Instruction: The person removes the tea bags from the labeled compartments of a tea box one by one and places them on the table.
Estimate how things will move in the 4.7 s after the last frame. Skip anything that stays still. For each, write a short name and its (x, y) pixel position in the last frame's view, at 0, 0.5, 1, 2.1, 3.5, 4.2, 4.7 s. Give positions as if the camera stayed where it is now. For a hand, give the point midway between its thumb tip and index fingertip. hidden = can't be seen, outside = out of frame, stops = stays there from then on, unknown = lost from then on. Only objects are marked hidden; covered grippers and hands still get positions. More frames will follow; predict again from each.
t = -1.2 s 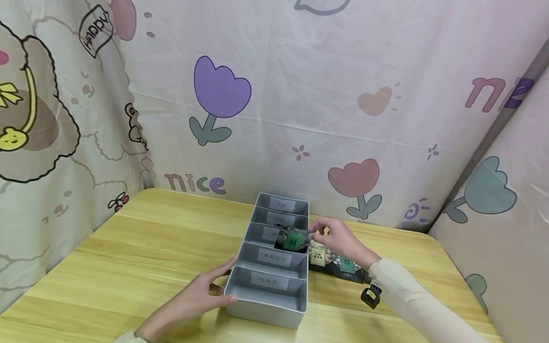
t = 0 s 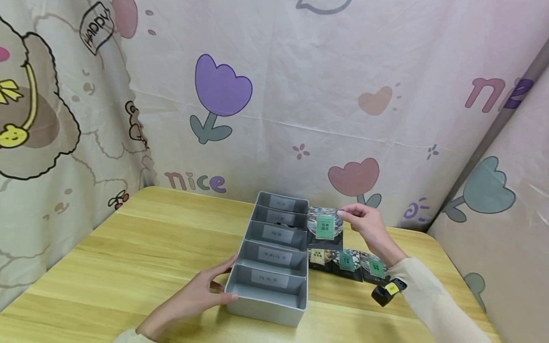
green-label tea bag: (325, 229) (359, 243) (380, 249) (412, 269) (408, 273) stops
right hand: (336, 215) (368, 230) (391, 236) (416, 259) (417, 261) (405, 254) (371, 233)

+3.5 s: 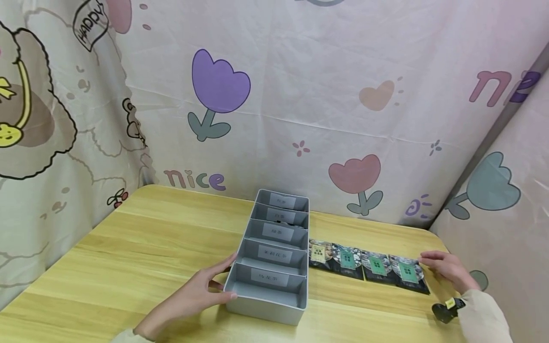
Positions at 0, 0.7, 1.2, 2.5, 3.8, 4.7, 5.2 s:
white and black tea bag: (284, 223) (284, 223) (284, 223) (287, 224) (290, 223) (294, 213) (295, 214)
right hand: (419, 259) (406, 252) (372, 231) (298, 229) (298, 223) (305, 209) (307, 204)

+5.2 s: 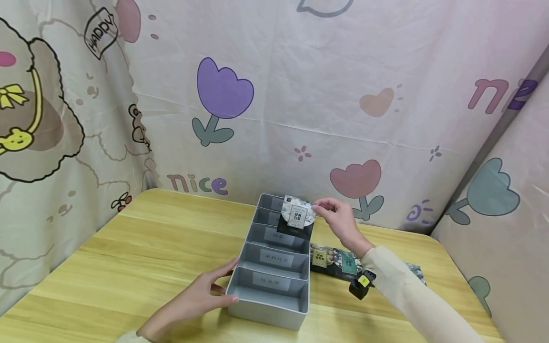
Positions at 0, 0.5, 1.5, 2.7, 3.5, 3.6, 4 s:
white and black tea bag: (297, 217) (296, 227) (307, 242) (330, 258) (322, 286) stops
right hand: (309, 207) (309, 215) (319, 228) (342, 248) (329, 273) (329, 275) (328, 279)

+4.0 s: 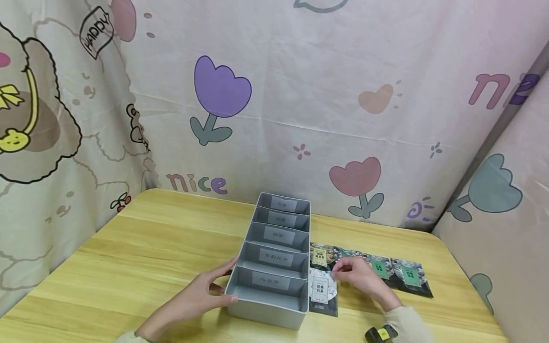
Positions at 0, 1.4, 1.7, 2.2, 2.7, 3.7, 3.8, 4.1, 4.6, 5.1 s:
right hand: (328, 278) (319, 238) (308, 229) (298, 230) (294, 234) (296, 227) (296, 225) (297, 229) (298, 223) (304, 209)

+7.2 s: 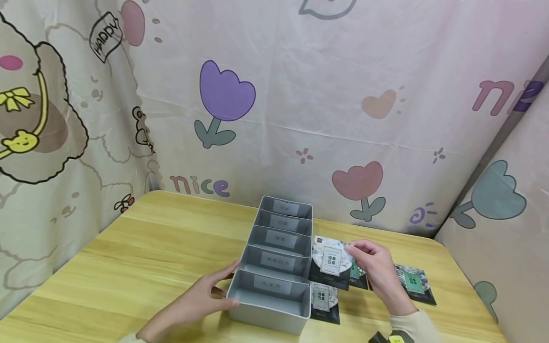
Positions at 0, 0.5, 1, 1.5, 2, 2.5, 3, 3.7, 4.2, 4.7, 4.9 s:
white and black tea bag: (331, 263) (353, 273) (361, 292) (360, 301) (358, 303) (360, 299) (357, 304) stops
right hand: (343, 249) (364, 261) (368, 277) (366, 286) (364, 290) (367, 290) (365, 289) (361, 283) (343, 253) (322, 220) (312, 217)

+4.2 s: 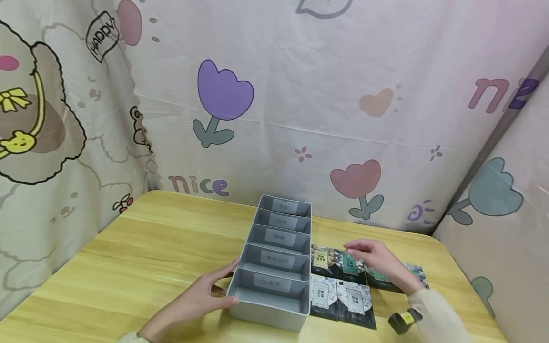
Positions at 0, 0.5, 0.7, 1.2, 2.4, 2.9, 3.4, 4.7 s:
red and black tea bag: hidden hidden hidden hidden hidden (294, 213) (295, 212) (305, 194)
right hand: (342, 251) (321, 219) (311, 216) (301, 207) (297, 217) (298, 216) (300, 217) (315, 188)

